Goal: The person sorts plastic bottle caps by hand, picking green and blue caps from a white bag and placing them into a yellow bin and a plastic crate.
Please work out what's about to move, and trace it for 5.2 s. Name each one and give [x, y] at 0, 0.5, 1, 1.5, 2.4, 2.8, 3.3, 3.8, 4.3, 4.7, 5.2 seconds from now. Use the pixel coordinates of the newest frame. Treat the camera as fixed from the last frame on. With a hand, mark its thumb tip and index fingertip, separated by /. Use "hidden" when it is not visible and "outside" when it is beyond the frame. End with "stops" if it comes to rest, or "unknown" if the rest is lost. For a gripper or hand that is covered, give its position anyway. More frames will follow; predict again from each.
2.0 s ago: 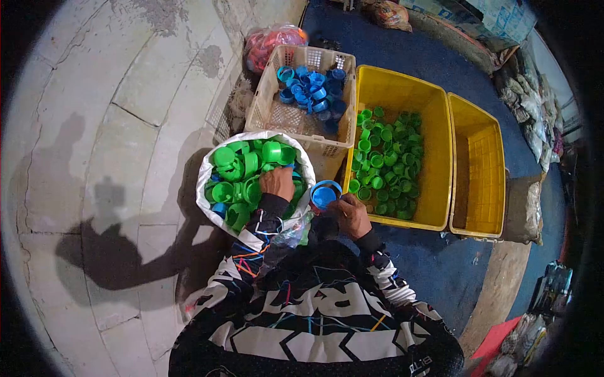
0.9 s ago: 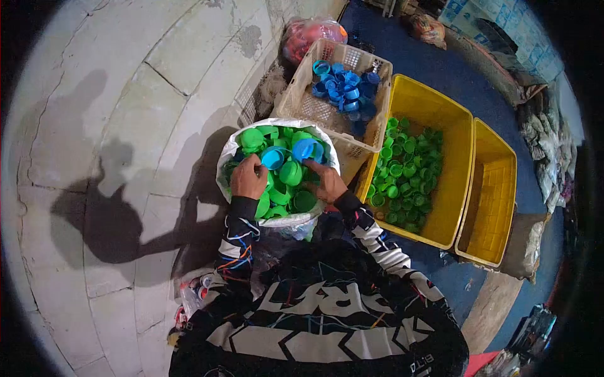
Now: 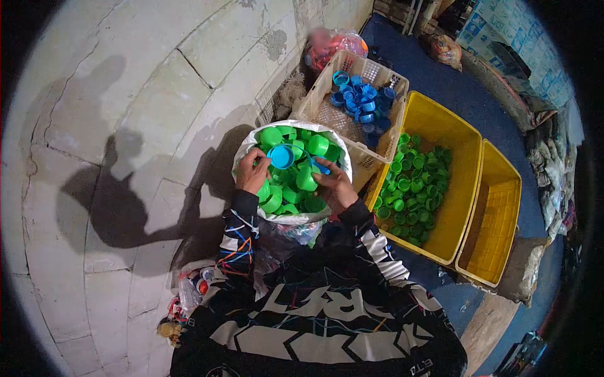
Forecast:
light blue plastic cap: [280, 156] [289, 146] stops
green cap with strap: hidden [333, 151] [317, 145] [318, 148] [329, 177] [333, 183] [335, 184] [405, 207] [454, 178] hidden hidden
green plastic cap: hidden hidden hidden hidden [264, 165] [268, 159] [258, 155] [383, 188] [438, 167] hidden hidden
left hand: [269, 158]/[265, 163] [271, 151]/[264, 151] [284, 190]/[264, 173] [278, 190]/[279, 171] [247, 181]/[261, 166] [251, 176]/[263, 162] [252, 168]/[250, 157] [378, 205]/[376, 195] [428, 174]/[433, 158] [401, 199]/[397, 188] [287, 205]/[277, 196]
right hand: [318, 176]/[316, 160] [325, 176]/[319, 162] [314, 147]/[312, 142] [326, 158]/[330, 150] [333, 200]/[325, 190] [336, 206]/[330, 196] [339, 207]/[336, 200] [394, 217]/[394, 213] [444, 193]/[445, 185] [412, 209]/[414, 200] [336, 202]/[328, 191]

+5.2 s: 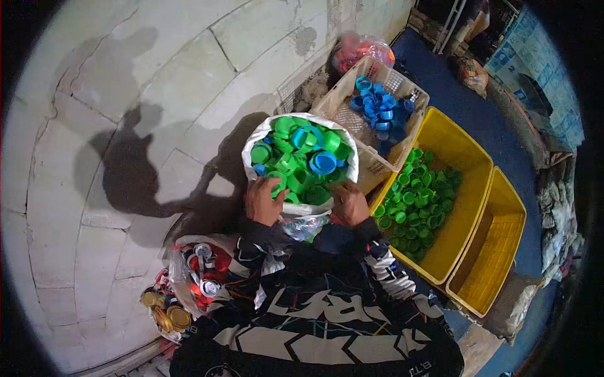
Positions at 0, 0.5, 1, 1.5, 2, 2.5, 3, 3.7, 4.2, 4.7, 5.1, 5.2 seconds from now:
blue plastic cap: [324, 163] [324, 163] [324, 163] [324, 163] [324, 163] [324, 163] [324, 163] [324, 163] [326, 162] [352, 147] [382, 123] [387, 116]
light blue plastic cap: [301, 139] [301, 139] [301, 139] [301, 139] [301, 139] [301, 139] [301, 139] [301, 139] [299, 136] [308, 114] [365, 116] [371, 111]
bunch of green caps: [277, 182] [271, 176] [279, 169] [330, 166] [376, 194] [451, 189] hidden hidden hidden hidden hidden hidden
green plastic cap: hidden hidden [315, 166] [348, 173] [406, 222] [463, 215] hidden hidden hidden hidden hidden hidden
left hand: [287, 192]/[280, 181] [276, 188]/[266, 183] [273, 167]/[275, 162] [330, 175]/[321, 168] [368, 188]/[374, 192] [446, 186]/[445, 195] [410, 193]/[413, 198] [284, 148]/[291, 139] [286, 139]/[291, 135] [303, 123]/[299, 115] [360, 122]/[360, 114] [363, 115]/[367, 107]
right hand: [337, 198]/[331, 186] [305, 192]/[305, 182] [312, 181]/[319, 174] [343, 192]/[353, 177] [399, 232]/[405, 232] [452, 225]/[463, 223] [427, 223]/[433, 219] [345, 179]/[338, 169] [337, 179]/[335, 166] [353, 165]/[356, 159] [380, 132]/[381, 130] [385, 126]/[387, 120]

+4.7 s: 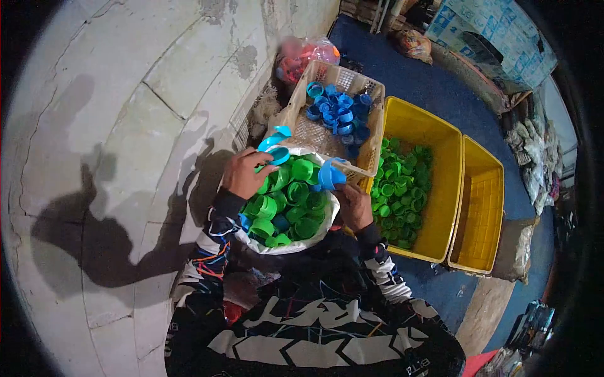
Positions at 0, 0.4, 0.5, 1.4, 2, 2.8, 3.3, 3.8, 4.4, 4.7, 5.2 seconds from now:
blue plastic cap: [330, 175] [352, 138] [355, 129] hidden hidden hidden hidden hidden hidden hidden hidden
light blue plastic cap: [277, 154] [331, 133] [336, 125] hidden hidden hidden hidden hidden hidden hidden hidden
green plastic cap: hidden hidden hidden [280, 176] [241, 180] [316, 186] [416, 211] hidden hidden hidden hidden
green plastic cap: [302, 170] [302, 170] [302, 170] [302, 170] [303, 169] [345, 196] [423, 227] hidden hidden hidden hidden
green plastic cap: hidden hidden hidden hidden hidden hidden hidden hidden [257, 207] [248, 208] [295, 201]
green plastic cap: hidden hidden hidden hidden hidden hidden [311, 173] [311, 173] [311, 173] [310, 173] [327, 192]
left hand: [275, 168]/[269, 160] [329, 142]/[327, 134] [330, 134]/[332, 123] [285, 186]/[276, 179] [245, 186]/[227, 177] [315, 202]/[312, 196] [411, 223]/[412, 214] [383, 227]/[375, 227] [264, 215]/[256, 203] [250, 216]/[243, 209] [295, 212]/[290, 207]
right hand: [336, 193]/[337, 186] [353, 148]/[353, 146] [355, 140]/[356, 133] [335, 193]/[334, 185] [305, 175]/[316, 164] [345, 216]/[344, 208] [414, 238]/[419, 230] [401, 228]/[403, 223] [332, 205]/[331, 195] [314, 190]/[316, 176] [329, 208]/[330, 202]

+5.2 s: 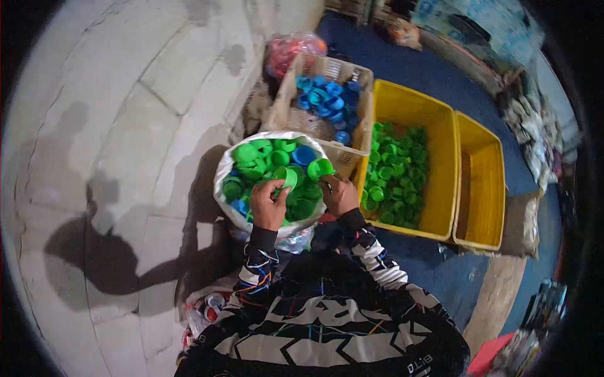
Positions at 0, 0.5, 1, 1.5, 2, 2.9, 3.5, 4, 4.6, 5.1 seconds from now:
green plastic cap: [287, 178] [390, 208] hidden hidden hidden hidden hidden hidden hidden hidden
green plastic cap: [320, 171] [403, 217] hidden hidden hidden hidden hidden hidden hidden hidden
green plastic cap: [244, 154] [244, 154] [244, 154] [245, 155] [274, 157] [323, 196] [330, 190] [397, 212] hidden hidden
green plastic cap: hidden hidden hidden hidden hidden [251, 166] [288, 174] [383, 207] hidden hidden
left hand: [288, 189]/[282, 184] [387, 219]/[387, 214] [381, 205]/[380, 192] [245, 155]/[233, 156] [276, 167]/[265, 151] [239, 172]/[244, 165] [283, 182]/[279, 176] [381, 217]/[380, 213] [390, 203]/[387, 201] [328, 201]/[323, 201]
right hand: [323, 184]/[323, 179] [399, 227]/[401, 224] [391, 209]/[394, 208] [333, 186]/[341, 189] [317, 184]/[321, 169] [327, 213]/[328, 200] [335, 208]/[336, 199] [398, 222]/[399, 221] [405, 218]/[406, 215] [362, 187]/[363, 182]

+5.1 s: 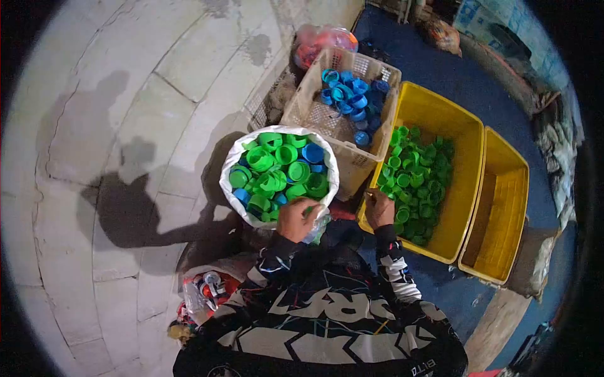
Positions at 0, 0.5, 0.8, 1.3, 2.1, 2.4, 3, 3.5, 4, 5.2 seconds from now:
blue plastic cap: [312, 153] [313, 153] [310, 159] [359, 186] [347, 176] [361, 160] [376, 100] hidden hidden hidden
dark blue plastic cap: hidden hidden hidden [311, 156] [320, 161] [337, 142] hidden hidden hidden hidden
green plastic cap: hidden hidden hidden hidden hidden hidden hidden hidden [261, 185] [246, 187]
green cap with strap: hidden hidden hidden hidden hidden hidden hidden hidden [291, 172] [304, 173]
left hand: [321, 207]/[317, 205] [280, 211]/[275, 209] [289, 203]/[284, 199] [315, 174]/[318, 168] [320, 176]/[317, 172] [340, 154]/[336, 152] [346, 97]/[341, 93] [257, 150]/[251, 152] [267, 198]/[259, 189] [251, 199]/[244, 193]
right hand: [367, 196]/[369, 191] [318, 161]/[317, 156] [314, 161]/[313, 153] [369, 196]/[370, 189] [353, 198]/[348, 189] [365, 178]/[362, 169] [380, 113]/[399, 99] [323, 164]/[323, 158] [302, 182]/[304, 177] [317, 180]/[313, 170]

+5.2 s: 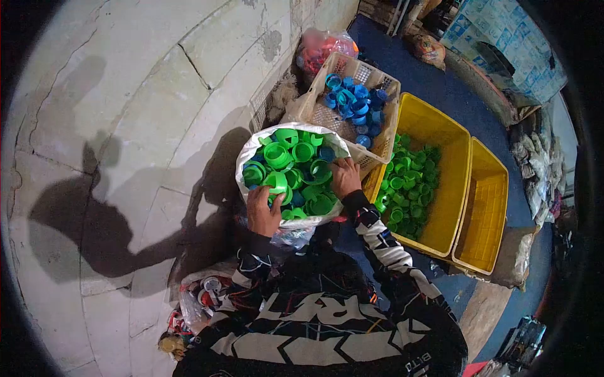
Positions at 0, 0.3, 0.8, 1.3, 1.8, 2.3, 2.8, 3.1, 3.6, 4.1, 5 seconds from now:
green plastic cap: [276, 183] [277, 185] [281, 184] [306, 184] [409, 217] hidden hidden hidden hidden hidden hidden
green cap with strap: [321, 171] [320, 168] [318, 167] [334, 170] [418, 229] hidden hidden hidden hidden hidden hidden
dark blue plastic cap: hidden hidden hidden [314, 167] [314, 167] [314, 167] [314, 167] [314, 167] [326, 165] [374, 207] [388, 173]
blue plastic cap: [327, 154] [327, 154] [327, 154] [327, 154] [327, 154] [327, 154] [327, 154] [327, 154] [327, 154] [331, 152] [363, 155]
left hand: [282, 195]/[273, 189] [284, 198]/[276, 190] [287, 198]/[280, 191] [311, 197]/[305, 190] [404, 227]/[405, 220] [405, 225]/[402, 216] [354, 217]/[351, 207] [314, 208]/[310, 199] [311, 184]/[306, 177] [333, 159]/[333, 156] [363, 166]/[363, 161]
right hand: [334, 178]/[331, 168] [334, 178]/[332, 171] [331, 174]/[328, 169] [348, 187]/[344, 179] [413, 241]/[414, 237] [421, 235]/[421, 229] [379, 204]/[377, 199] [338, 187]/[333, 177] [335, 171]/[335, 170] [376, 221]/[378, 215] [387, 185]/[390, 183]

